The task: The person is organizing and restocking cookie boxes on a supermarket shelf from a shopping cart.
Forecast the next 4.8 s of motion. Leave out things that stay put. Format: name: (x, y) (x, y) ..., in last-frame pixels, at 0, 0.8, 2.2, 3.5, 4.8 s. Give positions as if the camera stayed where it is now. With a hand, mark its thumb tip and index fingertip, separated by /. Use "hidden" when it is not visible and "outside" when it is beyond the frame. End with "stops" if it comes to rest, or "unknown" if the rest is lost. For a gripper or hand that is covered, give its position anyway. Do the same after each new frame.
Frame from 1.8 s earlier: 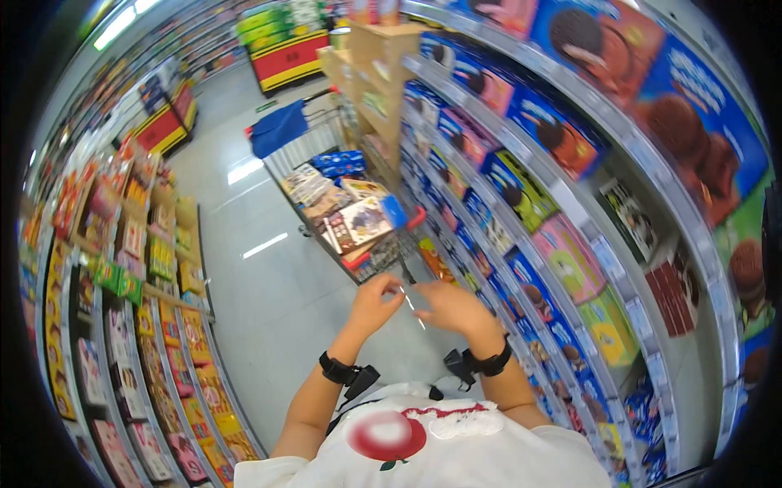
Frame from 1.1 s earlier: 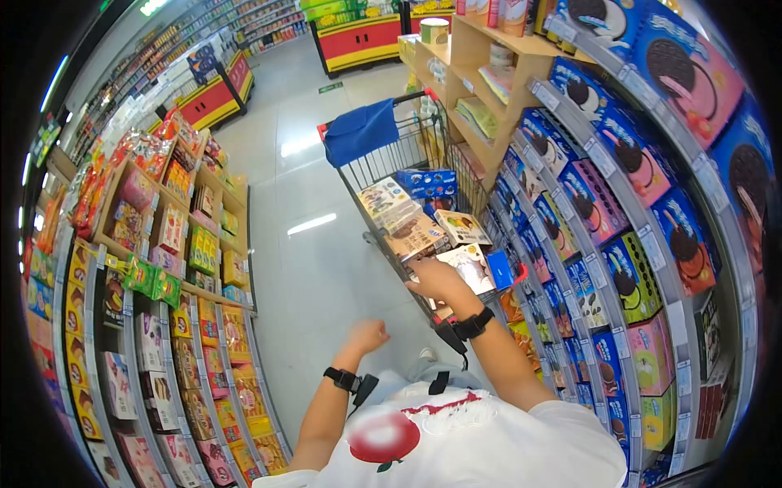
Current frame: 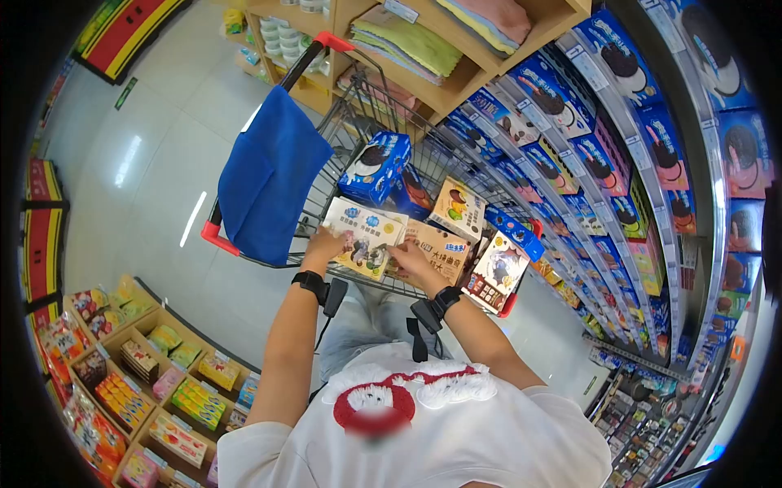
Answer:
white cookie box with cartoon characters: (363, 237) (450, 223) hidden (380, 242) (380, 242)
white and navy cheese cookie box: hidden (359, 233) (400, 238) (595, 456) (646, 362)
left hand: (348, 238)/(319, 228) (427, 237)/(411, 217) (371, 230)/(356, 228) (597, 427)/(599, 417) (640, 337)/(631, 340)
right hand: (387, 248)/(393, 250) (477, 237)/(476, 234) (424, 234)/(430, 235) (574, 437)/(568, 443) (632, 351)/(633, 350)

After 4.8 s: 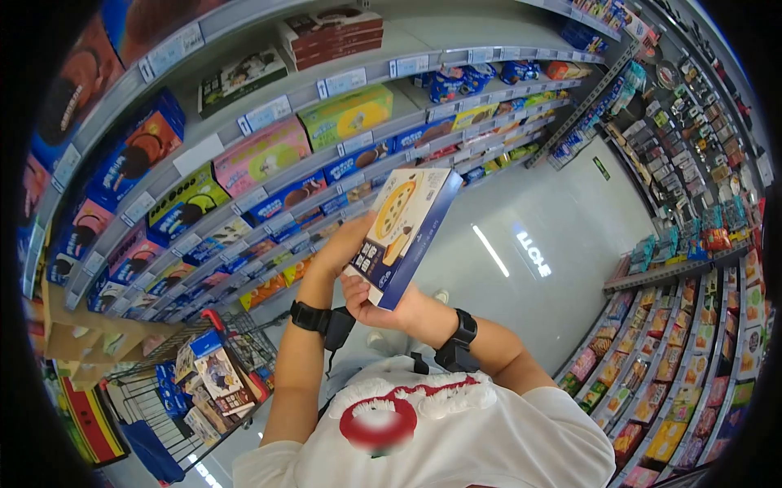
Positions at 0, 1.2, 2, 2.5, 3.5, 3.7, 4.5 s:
white and navy cheese cookie box: (403, 235) (538, 95) (562, 104) (569, 113) (569, 120) (564, 115) (574, 110)
left hand: (373, 211)/(387, 223) (502, 98)/(505, 112) (525, 98)/(528, 114) (532, 107)/(533, 121) (539, 112)/(533, 90) (532, 87)/(525, 81) (504, 114)/(503, 110)
right hand: (364, 262)/(345, 273) (519, 114)/(493, 109) (536, 117)/(506, 114) (545, 125)/(520, 120) (552, 133)/(522, 126) (557, 128)/(546, 115) (586, 145)/(589, 122)

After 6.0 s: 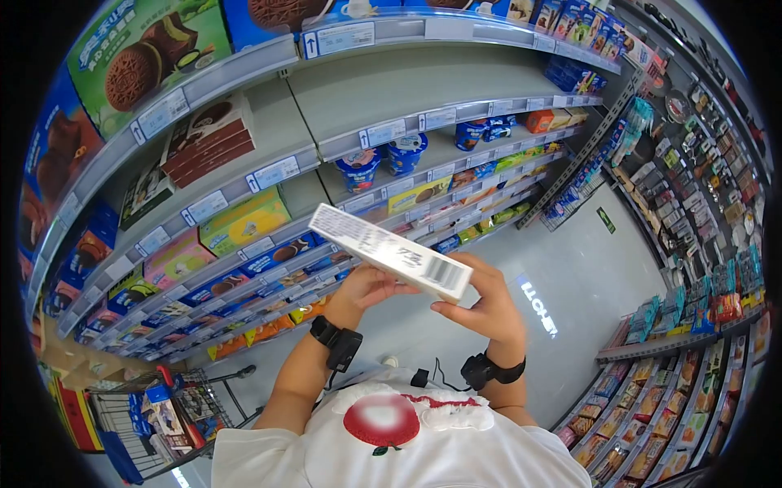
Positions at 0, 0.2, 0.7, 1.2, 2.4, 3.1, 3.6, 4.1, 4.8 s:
white and navy cheese cookie box: (391, 251) (380, 252) (419, 232) (411, 137) (364, 105) (362, 86) (353, 95) stops
left hand: (387, 271)/(407, 244) (381, 261)/(401, 246) (366, 230)/(386, 215) (348, 128)/(341, 110) (335, 112)/(329, 86) (319, 132)/(311, 119) (304, 396)/(296, 389) outside (181, 474)/(181, 472)
right hand: (436, 307)/(440, 269) (431, 300)/(433, 267) (459, 264)/(454, 242) (443, 182)/(462, 136) (389, 92)/(391, 74) (409, 79)/(409, 67) (278, 358)/(266, 352) outside (161, 449)/(161, 443)

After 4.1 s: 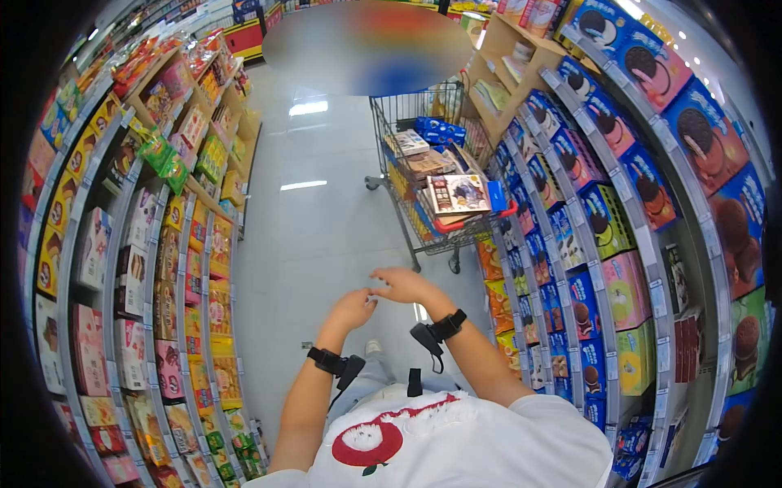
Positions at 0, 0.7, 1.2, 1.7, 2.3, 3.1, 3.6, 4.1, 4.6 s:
white and brown chocolate cookie box: hidden hidden (458, 156) (454, 161) (461, 131) (490, 251) (452, 429) (589, 457) (634, 429)
left hand: (376, 301)/(372, 296) (410, 182)/(409, 181) (440, 145)/(437, 146) (449, 159)/(448, 163) (451, 132)/(452, 138) (439, 222)/(455, 217) (439, 364)/(451, 375) (582, 409)/(598, 419) (629, 413)/(646, 403)
right hand: (374, 292)/(373, 276) (439, 170)/(442, 171) (477, 162)/(486, 173) (472, 157)/(482, 177) (472, 158)/(473, 170) (502, 247)/(492, 217) (479, 416)/(501, 385) outside/(590, 469) (623, 461)/(622, 440)

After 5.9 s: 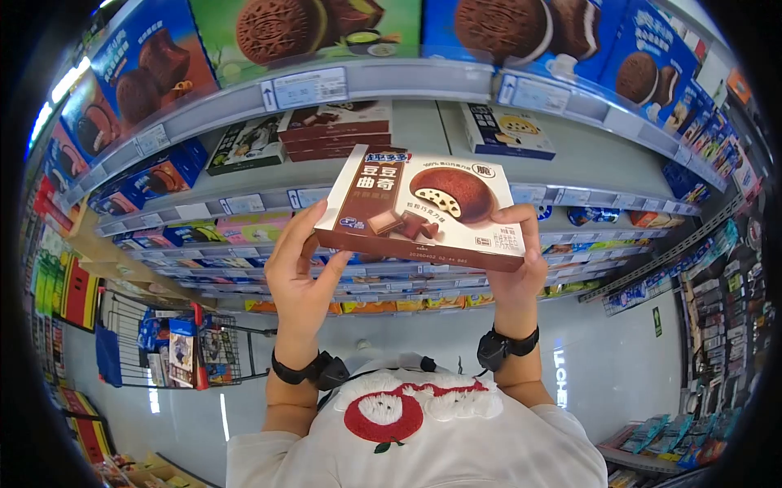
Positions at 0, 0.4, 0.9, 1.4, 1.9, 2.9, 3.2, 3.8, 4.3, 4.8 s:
white and brown chocolate cookie box: (424, 204) (332, 147) (287, 139) (314, 132) (326, 139) (327, 136) (327, 136) (330, 128) stops
left hand: (345, 252)/(325, 207) (283, 192)/(270, 161) (255, 169)/(235, 139) (274, 168)/(260, 138) (280, 159)/(266, 139) (292, 152)/(272, 123) (294, 154)/(271, 122) (257, 183)/(244, 162) (271, 383)/(267, 382) (204, 430)/(203, 430)
right hand: (536, 251)/(500, 219) (428, 165)/(426, 118) (343, 158)/(365, 102) (362, 146)/(392, 101) (374, 156)/(400, 112) (362, 147)/(389, 109) (365, 148)/(394, 110) (366, 214)/(367, 191) (316, 354)/(321, 348) (200, 401)/(202, 396)

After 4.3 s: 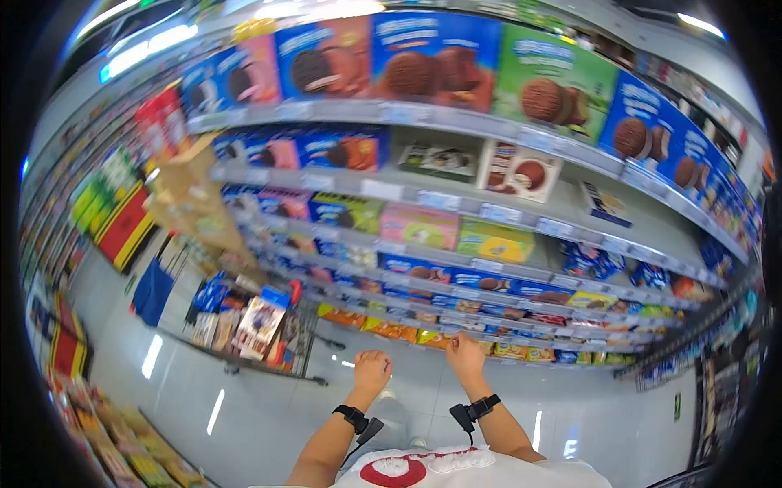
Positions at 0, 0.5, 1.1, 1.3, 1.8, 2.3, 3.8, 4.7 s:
tan chocolate chunk cookie box: (225, 332) (225, 332) (225, 332) (225, 332) (225, 332) (227, 333) (219, 322) (150, 338)
left hand: (391, 364)/(388, 362) (263, 403)/(261, 403) (196, 383)/(194, 378) (193, 354)/(192, 351) (212, 319)/(212, 317) (217, 306)/(218, 304) (210, 297)/(212, 299) (142, 340)/(148, 321)
right hand: (451, 341)/(454, 338) (276, 371)/(279, 367) (210, 345)/(214, 345) (215, 324)/(219, 320) (229, 308)/(238, 308) (225, 310)/(238, 313) (216, 311)/(225, 306) (142, 362)/(155, 351)

